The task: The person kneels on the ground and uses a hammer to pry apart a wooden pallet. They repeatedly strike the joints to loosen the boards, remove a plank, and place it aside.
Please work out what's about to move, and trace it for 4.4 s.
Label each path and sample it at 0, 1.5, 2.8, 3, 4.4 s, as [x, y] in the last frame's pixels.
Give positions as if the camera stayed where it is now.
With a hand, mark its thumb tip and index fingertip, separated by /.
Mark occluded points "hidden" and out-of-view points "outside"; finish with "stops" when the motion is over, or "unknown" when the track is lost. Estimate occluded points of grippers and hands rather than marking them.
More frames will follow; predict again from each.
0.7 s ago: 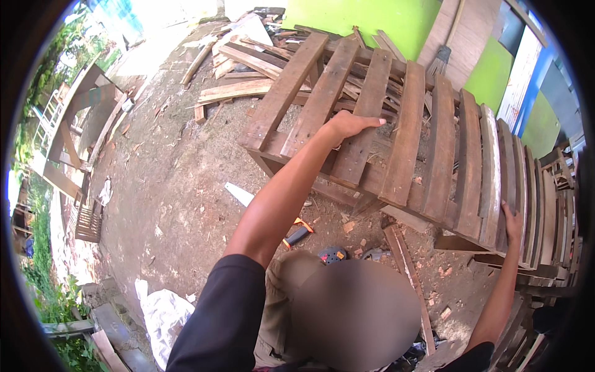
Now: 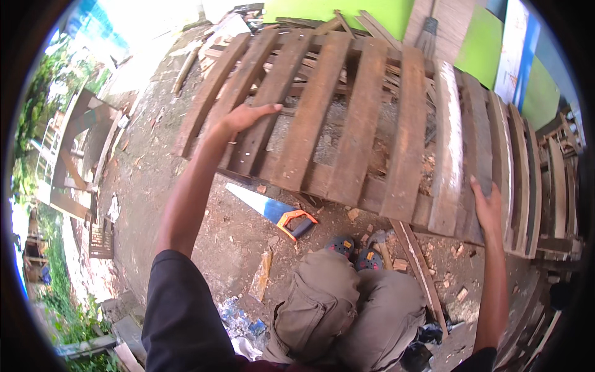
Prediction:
slatted wooden pallet bench: [381, 135] [384, 142] [372, 183] stops
small wooden stool: hidden [334, 325] [326, 327] [328, 331] [320, 324]
left hand: [278, 110]/[262, 119] [260, 124]/[237, 107] [252, 289]/[253, 295] [252, 304]/[251, 310] [344, 302]/[339, 289]
right hand: [472, 179]/[485, 180] [488, 188]/[508, 190] [392, 340]/[391, 343] [393, 340]/[392, 343] [331, 312]/[341, 308]

